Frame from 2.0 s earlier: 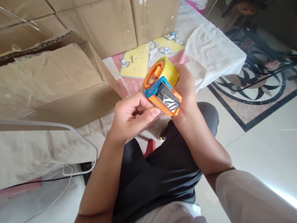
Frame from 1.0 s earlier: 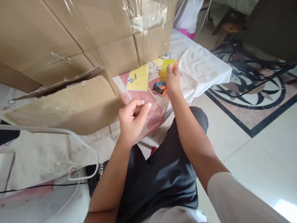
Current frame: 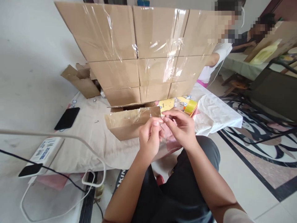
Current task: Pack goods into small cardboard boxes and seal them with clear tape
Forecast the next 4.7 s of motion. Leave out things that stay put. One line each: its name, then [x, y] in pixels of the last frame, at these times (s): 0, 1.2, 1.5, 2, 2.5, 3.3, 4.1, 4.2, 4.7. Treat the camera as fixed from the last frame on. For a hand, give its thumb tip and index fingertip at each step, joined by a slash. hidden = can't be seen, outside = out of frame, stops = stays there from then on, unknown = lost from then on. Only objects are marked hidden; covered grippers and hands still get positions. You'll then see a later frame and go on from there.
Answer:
long cardboard box with taped flaps: [131, 122] [134, 121] [138, 120] [140, 119] [140, 119] [140, 118] [140, 118] [140, 118] [143, 118]
strip of clear tape: [161, 118] [122, 97] [130, 102] [140, 103] [141, 106] [150, 102] [148, 107] [150, 106] [155, 110]
left hand: [156, 121]/[163, 125] [105, 113]/[105, 106] [113, 115]/[120, 113] [124, 115]/[126, 114] [126, 113]/[127, 111] [149, 118]/[147, 112] [148, 121]/[152, 114] [148, 121]/[152, 114] [149, 121]/[148, 105]
right hand: [164, 120]/[161, 114] [140, 75]/[145, 76] [138, 90]/[144, 85] [152, 90]/[154, 81] [150, 99]/[151, 93] [160, 91]/[161, 87] [154, 101]/[153, 96] [156, 98]/[156, 92] [162, 96]/[164, 87]

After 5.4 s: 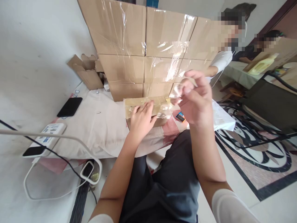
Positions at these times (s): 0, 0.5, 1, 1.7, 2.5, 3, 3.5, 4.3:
strip of clear tape: [165, 108] [158, 107] [148, 104] [149, 104] [148, 102] [151, 99] [155, 103] [161, 96]
left hand: [156, 114]/[155, 102] [152, 112]/[154, 109] [146, 116]/[144, 96] [146, 117]/[148, 99] [146, 117]/[152, 104] [147, 117]/[152, 109] [148, 118]/[151, 111] [151, 117]/[154, 102]
right hand: [185, 87]/[186, 75] [166, 91]/[168, 84] [149, 100]/[152, 92] [151, 97]/[153, 90] [153, 101]/[152, 94] [156, 95]/[152, 90] [158, 91]/[159, 87] [169, 86]/[172, 80]

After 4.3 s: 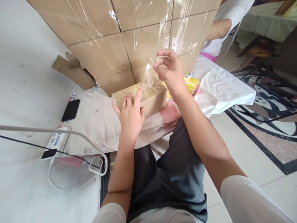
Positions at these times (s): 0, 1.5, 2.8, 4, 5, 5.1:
strip of clear tape: [148, 79] [147, 82] [155, 84] [167, 75] [154, 94] [151, 91]
left hand: [142, 107]/[141, 89] [144, 109]/[145, 103] [157, 107]/[152, 89] [153, 97]/[149, 89] [154, 98]/[149, 86] [154, 97]/[148, 84]
right hand: [153, 64]/[157, 55] [153, 81]/[144, 49] [158, 69]/[167, 39] [175, 62]/[183, 28] [159, 77]/[155, 42] [155, 82]/[149, 55]

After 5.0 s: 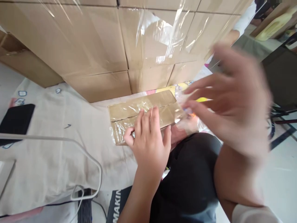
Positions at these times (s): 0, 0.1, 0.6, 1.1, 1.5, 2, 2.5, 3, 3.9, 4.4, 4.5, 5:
strip of clear tape: [165, 115] [157, 106] [145, 116] [140, 120] stops
left hand: [167, 123]/[160, 105] [168, 122]/[160, 104] [169, 126]/[172, 117] [189, 158]/[200, 165] [194, 150]/[202, 155] [196, 152]/[202, 158] [196, 154]/[207, 158] [197, 155]/[207, 160] [199, 158]/[210, 166] [193, 160]/[197, 166] [191, 164]/[194, 169] [180, 163]/[190, 164]
right hand: [193, 107]/[216, 51] [173, 103]/[173, 64] [165, 92]/[180, 54] [208, 83]/[204, 83] [191, 87]/[189, 85] [198, 80]/[198, 80] [194, 89]/[192, 89] [185, 94]/[186, 93] [204, 90]/[205, 89] [193, 92]/[194, 93] [193, 91]/[194, 92] [192, 89]/[197, 90]

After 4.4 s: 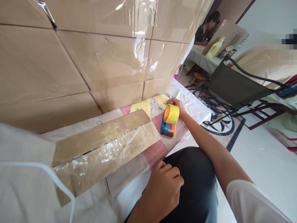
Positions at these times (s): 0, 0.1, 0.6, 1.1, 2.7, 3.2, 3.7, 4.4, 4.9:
long cardboard box with taped flaps: [106, 152] [106, 152] [106, 152] [106, 152] [106, 152] [98, 144] [92, 139] [82, 153] [81, 157]
small white and blue label sticker: hidden hidden hidden [174, 100] [152, 136] [145, 135] [144, 132] hidden hidden
left hand: [176, 180]/[181, 187] [174, 186]/[178, 192] [164, 189]/[173, 188] [165, 194]/[172, 188] unknown
right hand: [168, 104]/[169, 105] [167, 103]/[168, 104] [166, 102]/[170, 102] [174, 102]/[181, 99] [155, 136]/[156, 134] [146, 131]/[147, 132] [150, 160]/[142, 134] [131, 179]/[128, 143] [130, 169]/[128, 142]

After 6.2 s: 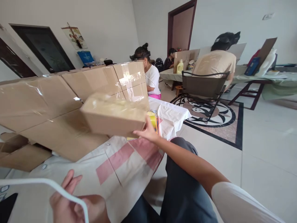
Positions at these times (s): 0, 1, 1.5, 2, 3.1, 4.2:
long cardboard box with taped flaps: [116, 116] [158, 102] stops
open cardboard box with tabbed flaps: [21, 155] [21, 155] [21, 155] [14, 152] [92, 165] hidden
small white bottle: hidden [55, 146] [55, 146] [52, 148] [128, 139] [110, 177]
left hand: [77, 196]/[80, 175] outside outside [20, 157]/[10, 160] [61, 194]/[68, 190] unknown
right hand: [133, 133]/[143, 110] [132, 110]/[132, 104] [49, 158]/[48, 148] [50, 155]/[52, 147] [127, 145]/[124, 138] [116, 174]/[108, 170]

